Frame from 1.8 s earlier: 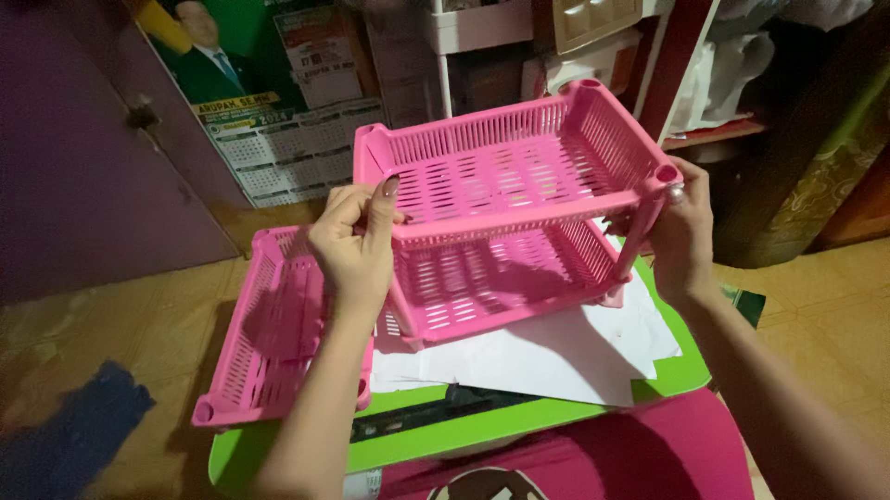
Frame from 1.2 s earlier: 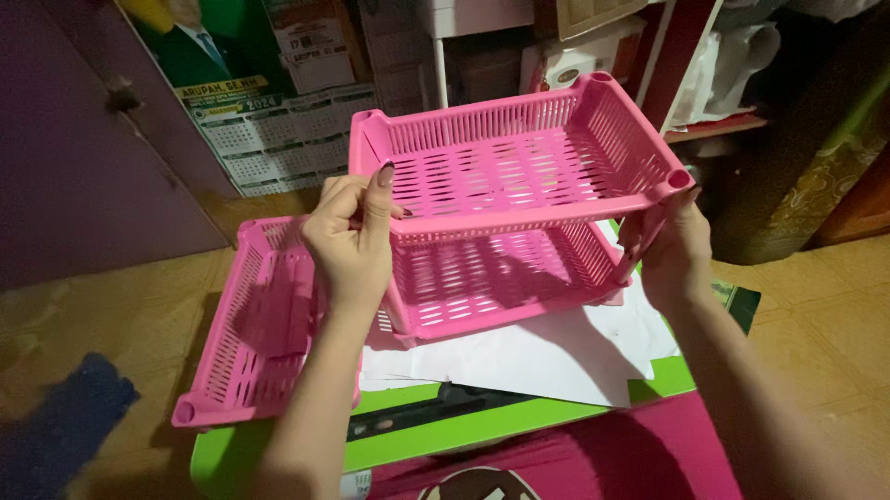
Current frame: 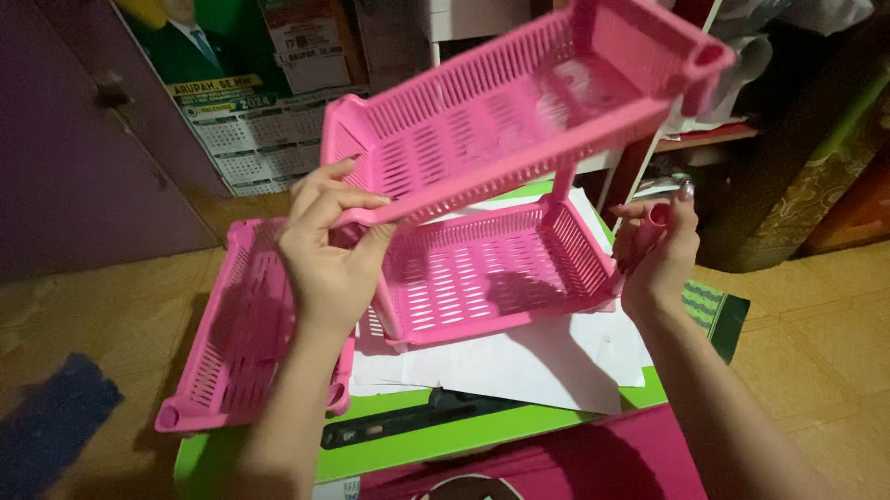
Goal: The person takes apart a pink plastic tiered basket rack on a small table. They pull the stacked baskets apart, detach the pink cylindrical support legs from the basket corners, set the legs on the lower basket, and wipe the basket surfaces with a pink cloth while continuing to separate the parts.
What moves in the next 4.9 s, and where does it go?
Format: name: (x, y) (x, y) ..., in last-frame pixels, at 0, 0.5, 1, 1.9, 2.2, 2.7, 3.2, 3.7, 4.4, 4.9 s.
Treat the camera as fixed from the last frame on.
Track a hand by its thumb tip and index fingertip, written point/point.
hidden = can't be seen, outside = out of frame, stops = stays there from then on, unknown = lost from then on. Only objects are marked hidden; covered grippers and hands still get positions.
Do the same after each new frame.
pink plastic basket: (508, 122) (328, 166) (237, 264) (262, 289) stops
left hand: (399, 216)/(382, 203) (317, 254)/(299, 251) (296, 289)/(287, 298) (392, 281)/(375, 252) (404, 256)/(399, 285) (399, 251)/(403, 270) (397, 251)/(402, 264) (393, 252)/(397, 269) stops
right hand: (693, 193)/(625, 221) (693, 188)/(632, 218) (703, 185)/(640, 216) (673, 201)/(630, 218) (633, 199)/(634, 234) (629, 210)/(641, 240) (623, 233)/(645, 250) (619, 216)/(640, 234) (627, 250)/(642, 254) (617, 276)/(602, 260)

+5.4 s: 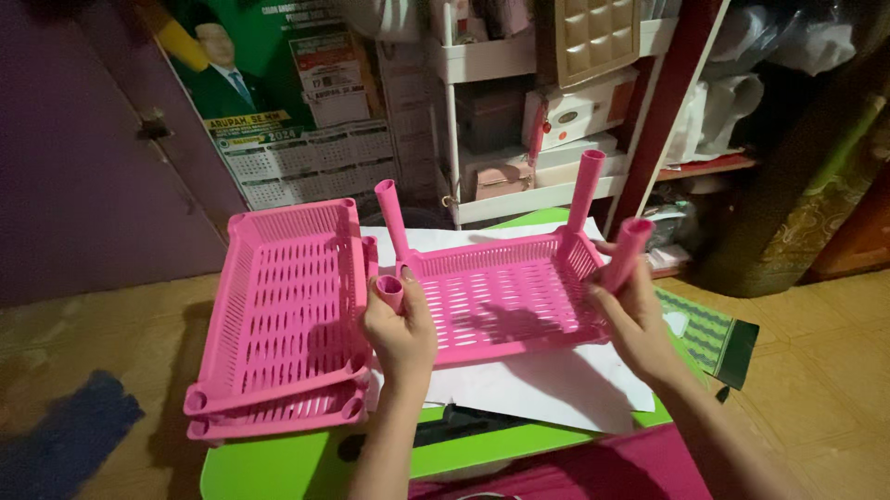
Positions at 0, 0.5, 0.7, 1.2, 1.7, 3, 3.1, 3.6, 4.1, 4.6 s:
pink plastic basket: (506, 299) (516, 294) (516, 294) (515, 295) (523, 296) (523, 300) (523, 300) (521, 299) (515, 292) (532, 309)
pink plastic tube leg: (616, 271) (436, 277) (372, 271) (319, 295) (336, 322) stops
left hand: (408, 275)/(410, 296) (418, 291)/(383, 253) (375, 267)/(368, 235) (331, 290)/(324, 295) (384, 283)/(409, 266) (409, 278)/(427, 297) (407, 278)/(426, 295) (436, 285)/(418, 315) (448, 269)/(455, 285) (441, 269)/(424, 304)
right hand: (596, 289)/(601, 249) (452, 328)/(451, 289) (438, 328)/(424, 293) (411, 353)/(405, 317) (417, 374)/(405, 347) (416, 359)/(424, 337) (415, 359)/(423, 333) (417, 358)/(418, 338) (413, 375)/(409, 329) (469, 391)/(456, 324)

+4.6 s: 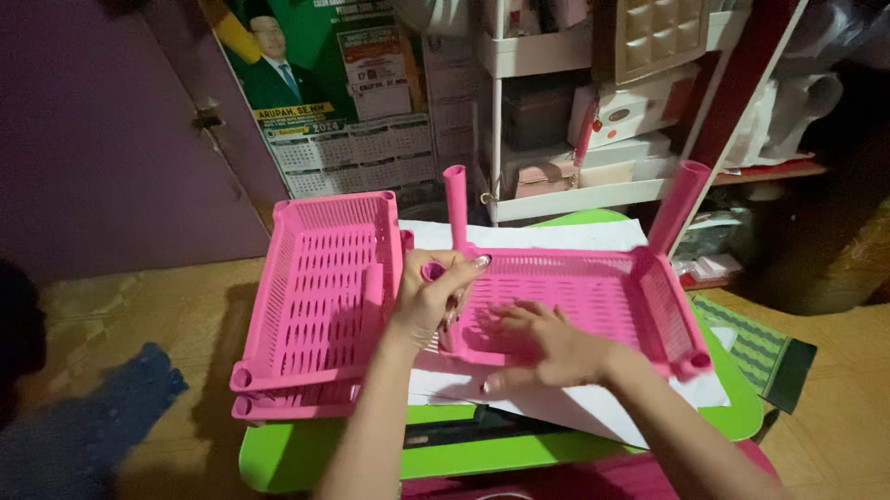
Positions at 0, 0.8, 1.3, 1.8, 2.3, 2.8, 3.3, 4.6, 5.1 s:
pink plastic tube leg: (439, 303) (445, 309) (441, 311) (440, 313) (441, 315) (442, 313) (443, 318) hidden (346, 320)
left hand: (476, 267)/(457, 301) (475, 261)/(469, 298) (458, 247)/(455, 294) (460, 273)/(456, 318) (462, 300)/(463, 302) (466, 289)/(455, 282) (468, 292)/(455, 320) (371, 249)/(360, 230) (472, 239)/(451, 240)
right hand: (497, 391)/(487, 322) (502, 356)/(501, 309) (503, 357)/(500, 311) (500, 361)/(499, 314) (500, 357)/(498, 312) (502, 361)/(500, 313) stops

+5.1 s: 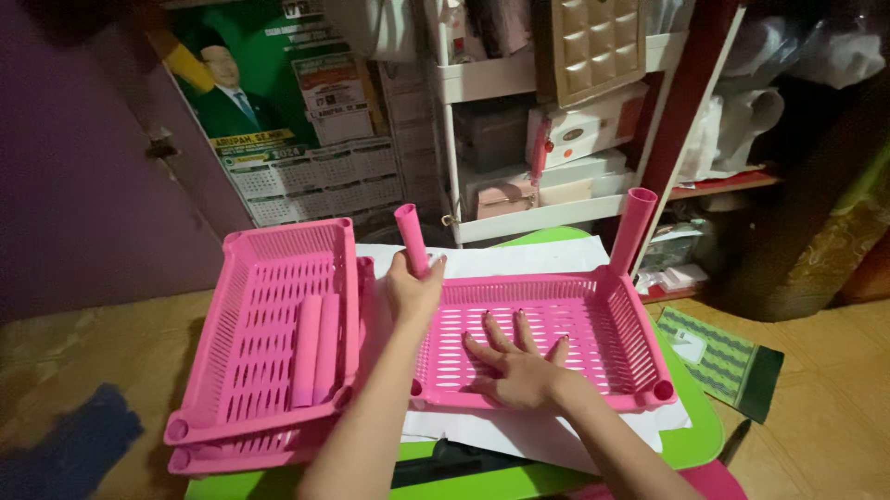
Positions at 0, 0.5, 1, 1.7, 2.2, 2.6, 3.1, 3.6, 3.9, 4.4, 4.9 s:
left hand: (443, 259)/(422, 260) (437, 226)/(439, 240) (421, 217)/(426, 241) (429, 212)/(433, 232) (390, 206)/(426, 227) (392, 207)/(418, 227) (425, 226)/(405, 228) (532, 285)/(513, 245) (557, 297)/(578, 256) (565, 322)/(565, 311) (574, 313)/(579, 298)
right hand: (470, 389)/(467, 337) (469, 394)/(465, 340) (465, 400)/(465, 343) (463, 398)/(464, 341) (462, 398)/(463, 344) (461, 403)/(460, 345) (460, 400)/(461, 343) (517, 346)/(517, 333) (601, 305)/(605, 294) (596, 231)/(600, 231) (597, 224)/(611, 237)

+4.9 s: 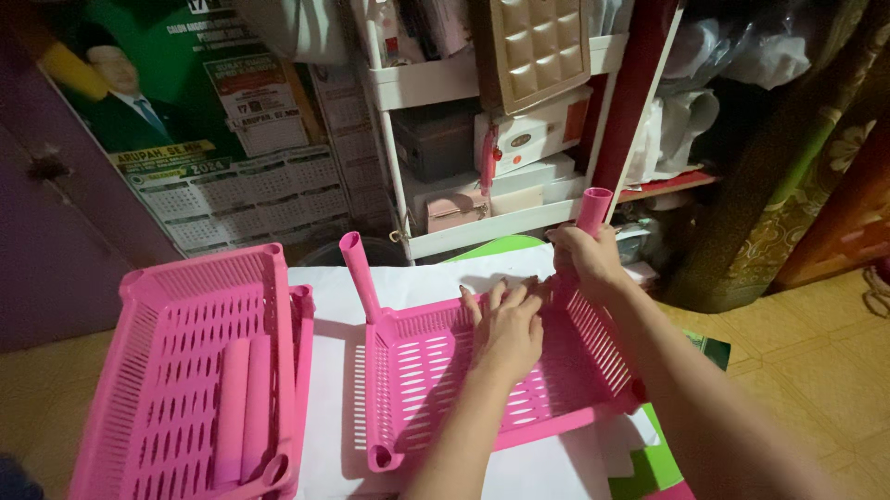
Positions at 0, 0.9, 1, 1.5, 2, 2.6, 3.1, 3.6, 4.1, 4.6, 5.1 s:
pink plastic basket: (492, 371) (492, 371) (492, 371) (492, 371) (492, 371) (492, 371) (492, 371) (492, 371) (492, 371) (493, 356) (501, 352)
pink plastic tube leg: (584, 233) (585, 231) (583, 230) (589, 238) (579, 230) (575, 228) (534, 229) (507, 271) (488, 271) (475, 273) (365, 236)
left hand: (534, 320)/(538, 303) (533, 319)/(537, 302) (533, 319)/(538, 299) (531, 319)/(531, 309) (531, 320)/(533, 300) (525, 329)/(527, 314) (522, 298)/(516, 262) (492, 269)/(508, 286) (490, 262)/(507, 270) (479, 250)/(494, 267) (388, 245)/(371, 266)
right hand: (551, 228)/(566, 240) (548, 230)/(565, 239) (543, 228)/(565, 234) (551, 227)/(564, 243) (548, 229)/(564, 243) (550, 214)/(553, 232) (517, 226)/(507, 213) (505, 273)/(513, 277) (543, 307)/(535, 311) (509, 324)/(520, 332) (522, 321)/(531, 327)

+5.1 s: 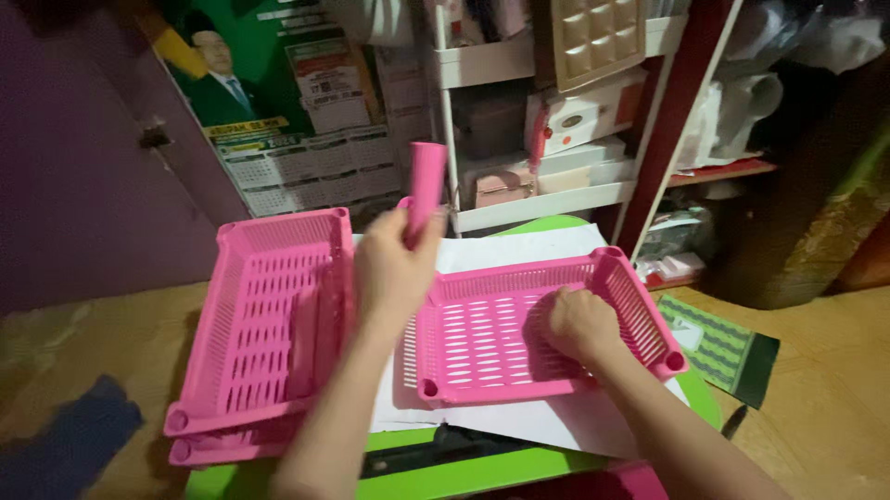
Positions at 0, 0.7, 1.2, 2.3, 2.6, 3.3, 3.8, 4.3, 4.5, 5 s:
pink plastic tube leg: (421, 201) (280, 343) stops
pink plastic tube leg: (405, 207) (405, 207) (414, 237) (403, 237) (413, 234) (415, 233) stops
left hand: (438, 216)/(421, 236) (394, 263)/(370, 247) (434, 252)/(420, 247) (420, 258)/(416, 254) (430, 254)/(425, 250) (429, 261)/(427, 251) (433, 255)/(426, 250) (430, 242)/(422, 221) (425, 251)/(416, 235) (447, 215)/(425, 231)
right hand: (559, 304)/(569, 311) (561, 301)/(570, 314) (561, 306)/(552, 252) (492, 321)/(457, 261) (458, 328)/(451, 275) (453, 323)/(447, 272) (452, 324)/(446, 273) (448, 320)/(443, 272) (447, 320)/(443, 272) (449, 322)/(450, 278)

